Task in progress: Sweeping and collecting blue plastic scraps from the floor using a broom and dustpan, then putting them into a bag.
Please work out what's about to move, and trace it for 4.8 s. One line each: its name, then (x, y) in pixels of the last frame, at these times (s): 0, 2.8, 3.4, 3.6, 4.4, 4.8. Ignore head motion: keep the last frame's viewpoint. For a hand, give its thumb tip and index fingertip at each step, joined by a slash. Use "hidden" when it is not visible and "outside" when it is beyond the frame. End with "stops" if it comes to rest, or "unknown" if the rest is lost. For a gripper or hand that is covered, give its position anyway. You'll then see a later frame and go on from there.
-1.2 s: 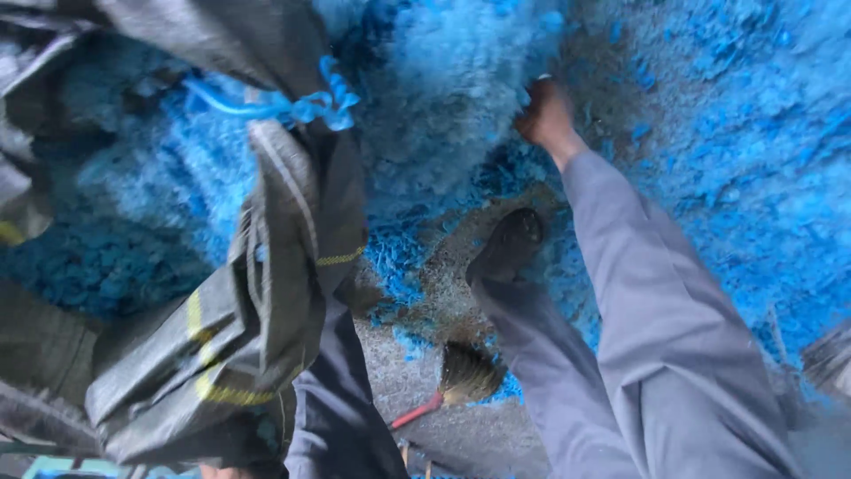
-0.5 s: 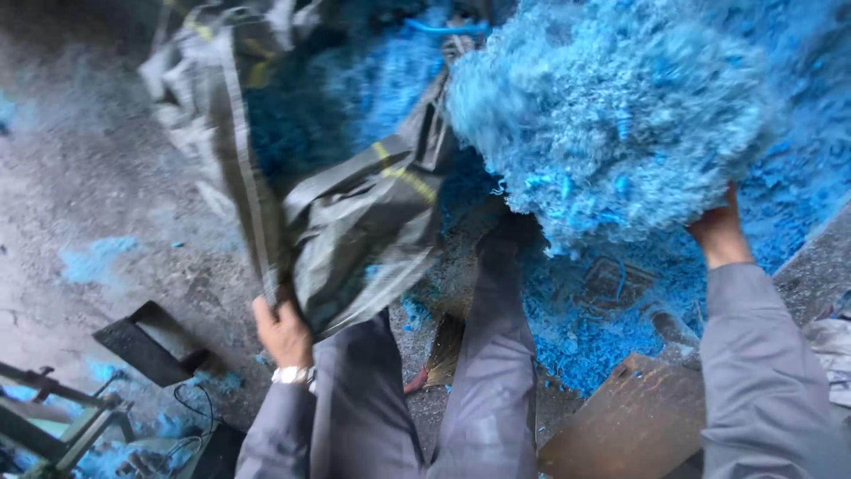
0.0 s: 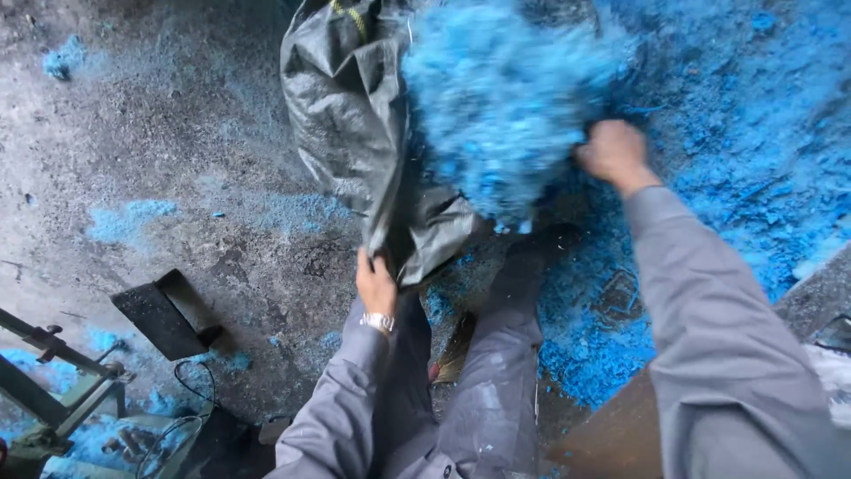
grey-green woven sack: (372, 146) (393, 137) (431, 94) (421, 104) (465, 175) (467, 148)
blue-purple dustpan: hidden hidden hidden (535, 97) (526, 149) (521, 178)
clump of blue plastic scraps: hidden (647, 91) (551, 111) (491, 102) hidden hidden
left hand: (382, 254)/(375, 241) (413, 247)/(401, 241) (468, 152)/(407, 131) (443, 78)/(377, 73) (392, 373)/(398, 356) (351, 233)/(366, 237)
right hand: (579, 149)/(598, 144) (683, 121)/(683, 115) (617, 133)/(627, 129) (530, 145)/(551, 144) (547, 192)/(547, 199) (526, 237)/(530, 233)

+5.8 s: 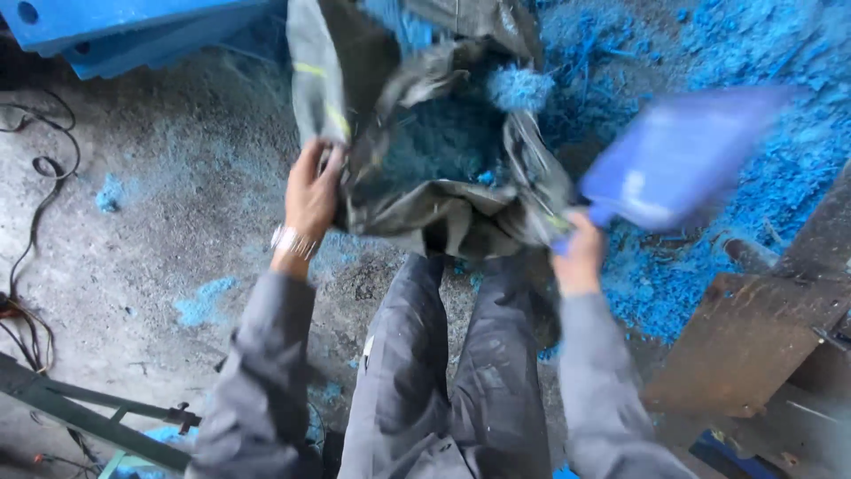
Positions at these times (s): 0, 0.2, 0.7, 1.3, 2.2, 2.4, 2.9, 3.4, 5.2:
grey-green woven sack: (425, 133) (458, 196) (495, 239) (520, 298) (453, 267) (439, 285) outside outside (216, 244)
blue-purple dustpan: (678, 160) (833, 300) outside outside outside (791, 347) outside outside (445, 355)
left hand: (342, 155)/(345, 147) (320, 252)/(307, 237) (252, 267)/(251, 258) (251, 307)/(244, 293) (311, 289)/(298, 287) (276, 314)/(279, 300) outside outside (436, 393)/(434, 390)
right hand: (576, 217)/(580, 212) (703, 299)/(717, 286) (806, 353)/(811, 346) outside (688, 370)/(703, 367) (638, 399)/(653, 393) outside outside (452, 383)/(454, 376)

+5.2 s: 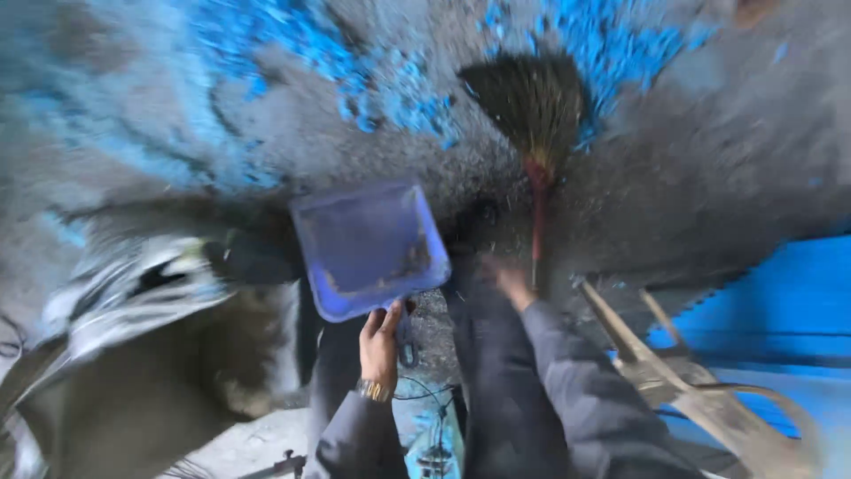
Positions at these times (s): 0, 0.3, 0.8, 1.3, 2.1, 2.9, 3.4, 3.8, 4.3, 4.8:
blue-purple dustpan: (370, 250) (409, 208) (417, 248) (444, 256) (559, 160) (690, 202) (745, 181) (787, 187) (795, 179) (795, 185)
red-handled grass broom: (536, 160) (543, 155) (649, 202) (616, 159) outside outside outside outside outside outside
left hand: (395, 308)/(401, 305) (417, 252)/(425, 256) (419, 293)/(419, 293) (451, 309)/(441, 304) (567, 212)/(557, 221) (738, 249)/(727, 246) (804, 232)/(798, 244) (843, 225)/(843, 239) (847, 214)/(842, 225) (850, 222)/outside
right hand: (489, 273)/(486, 264) (517, 218)/(526, 208) (627, 245)/(626, 250) (572, 192)/(583, 175) (847, 335)/(848, 307) outside outside outside outside outside

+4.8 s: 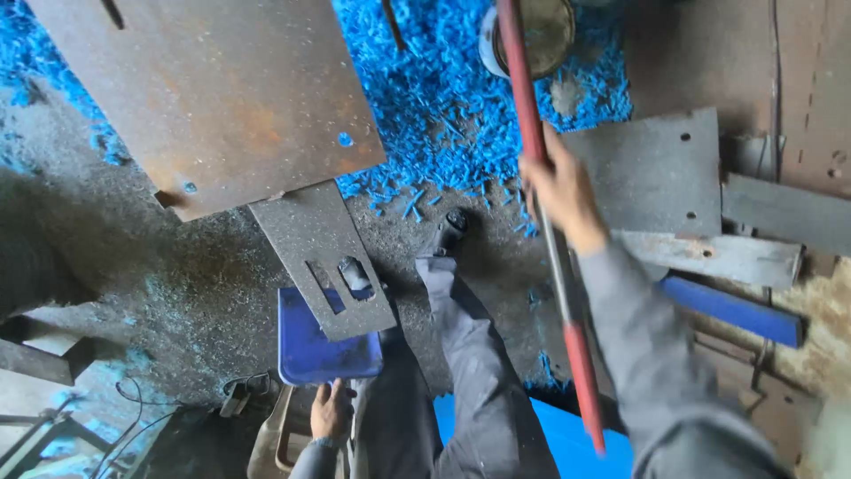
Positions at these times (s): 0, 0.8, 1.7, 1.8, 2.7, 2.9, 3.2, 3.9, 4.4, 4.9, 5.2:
blue-purple dustpan: (328, 341) (340, 361) (301, 351) (298, 343) (296, 335) (305, 334) (320, 345) (455, 320) stops
red-handled grass broom: (535, 146) (445, 203) (398, 252) (407, 255) (515, 272) (501, 225) (472, 280) (467, 308) stops
grey metal plate with holes: (645, 176) (645, 176) (645, 176) (645, 176) (645, 176) (645, 176) (645, 176) (645, 176) (626, 168) (565, 220) (562, 211)
left hand: (338, 380)/(344, 387) (348, 398)/(354, 404) (310, 386)/(317, 393) (306, 384)/(313, 390) (300, 374)/(307, 380) (305, 375)/(311, 381) (322, 392)/(322, 389) (470, 341)/(478, 362) (489, 345)/(487, 357) stops
right hand: (523, 161)/(538, 113) (445, 222)/(441, 187) (388, 259)/(388, 226) (404, 280)/(406, 236) (499, 284)/(516, 262) (493, 220)/(498, 214) (471, 312)/(468, 322) (556, 285)/(567, 286) (695, 181)/(739, 166) (617, 274)/(632, 268) (613, 252)/(623, 263)

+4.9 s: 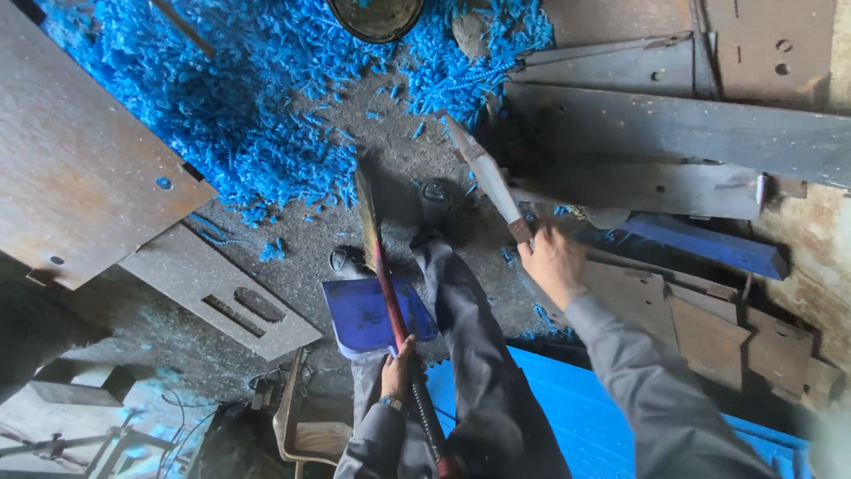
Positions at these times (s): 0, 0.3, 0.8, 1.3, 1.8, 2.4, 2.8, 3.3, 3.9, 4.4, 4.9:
blue-purple dustpan: (379, 315) (378, 315) (378, 315) (377, 319) (378, 321) (401, 313) (358, 328) (350, 342) (345, 336) stops
red-handled grass broom: (390, 298) (389, 300) (389, 300) (390, 304) (394, 312) (457, 315) (454, 264) (458, 290) (328, 347) (441, 323) (312, 326)
grey metal plate with holes: (485, 180) (474, 172) (516, 76) (583, 8) (572, 50) stops
left hand: (411, 338)/(412, 348) (411, 340)/(411, 351) (412, 340)/(414, 350) (414, 341)/(416, 348) (418, 340)/(420, 350) (414, 357)/(423, 363) (376, 372)/(368, 366) (362, 382)/(366, 379) (355, 376)/(354, 368) (355, 376)/(362, 376) (360, 374)/(358, 369)
right hand: (520, 241)/(536, 231) (500, 224)/(514, 232) (559, 121)/(594, 149) outside (630, 113)/(639, 112) (508, 422)/(515, 381) (477, 312)/(481, 277) (465, 344)/(470, 306) (352, 396)/(353, 353) (448, 383)/(458, 351) (337, 371)/(337, 334)

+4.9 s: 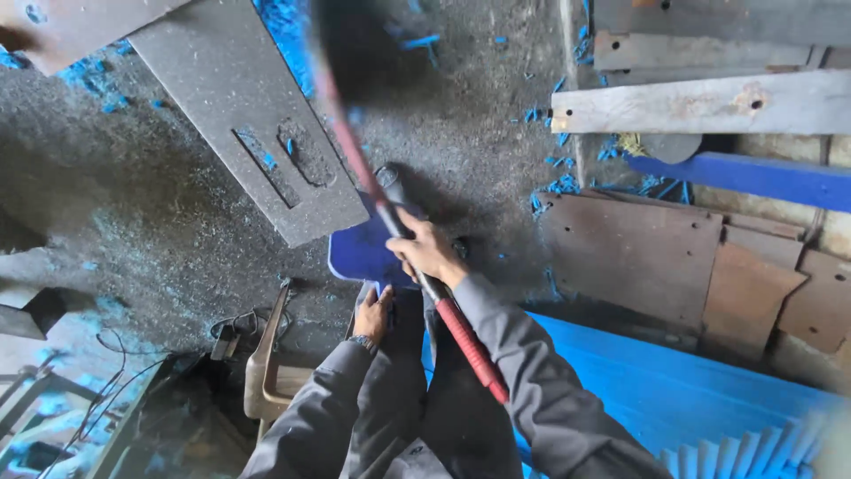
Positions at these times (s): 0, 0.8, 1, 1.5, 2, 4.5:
blue-purple dustpan: (370, 246) (399, 205) (435, 138) (445, 128) (451, 120) outside
red-handled grass broom: (372, 186) (439, 63) (444, 132) (431, 128) (426, 111) outside
left hand: (389, 287)/(382, 286) (415, 246)/(415, 251) (448, 173)/(468, 184) (467, 167)/(470, 175) (468, 161)/(469, 174) outside
right hand: (397, 246)/(397, 205) (478, 149)/(474, 97) (503, 232)/(506, 172) outside outside unknown

